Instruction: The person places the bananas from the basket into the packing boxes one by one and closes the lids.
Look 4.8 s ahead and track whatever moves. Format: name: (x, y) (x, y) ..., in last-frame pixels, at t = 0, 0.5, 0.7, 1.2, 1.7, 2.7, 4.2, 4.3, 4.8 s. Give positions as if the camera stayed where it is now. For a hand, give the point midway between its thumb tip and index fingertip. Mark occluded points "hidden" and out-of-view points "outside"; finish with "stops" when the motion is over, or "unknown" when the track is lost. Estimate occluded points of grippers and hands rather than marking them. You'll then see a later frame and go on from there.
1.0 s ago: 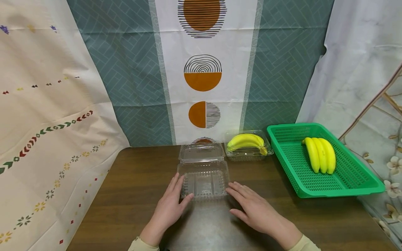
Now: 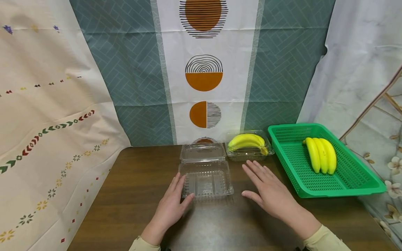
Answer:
right hand: (241, 180) (262, 165) (267, 162) (280, 155) (293, 150) (316, 145) (322, 148) stops

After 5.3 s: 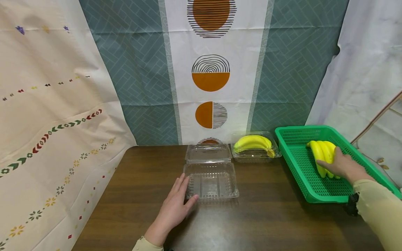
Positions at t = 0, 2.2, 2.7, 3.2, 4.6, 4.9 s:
bunch of yellow bananas: (324, 155) hidden hidden (325, 148) (293, 138) (286, 138)

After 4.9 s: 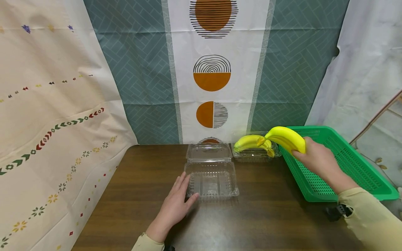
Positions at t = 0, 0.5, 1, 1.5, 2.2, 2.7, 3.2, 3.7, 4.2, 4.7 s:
bunch of yellow bananas: (286, 137) (270, 140) (254, 142) (239, 147) (218, 156) (210, 161) (208, 166) (205, 168) stops
right hand: (296, 149) (280, 150) (265, 152) (250, 156) (231, 163) (224, 168) (220, 171) (217, 172) stops

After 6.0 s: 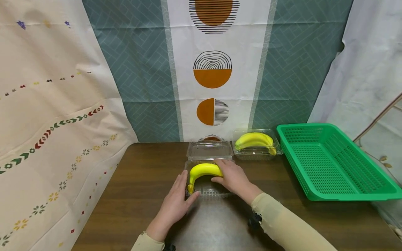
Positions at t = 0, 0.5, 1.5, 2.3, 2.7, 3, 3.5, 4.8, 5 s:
right hand: (211, 171) (216, 168) (222, 169) (224, 161) (223, 159) (223, 158) unknown

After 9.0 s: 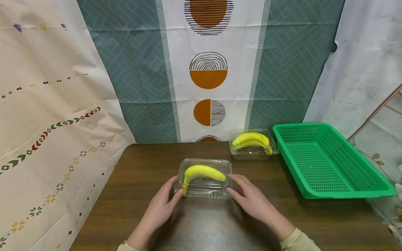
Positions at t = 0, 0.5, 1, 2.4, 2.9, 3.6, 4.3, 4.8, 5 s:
left hand: (178, 183) (178, 184) (177, 185) (173, 195) (174, 195) (174, 195) (175, 187) (183, 188) (185, 190)
right hand: (225, 182) (227, 182) (229, 182) (228, 183) (228, 184) (229, 183) (228, 184) (224, 189) (221, 194)

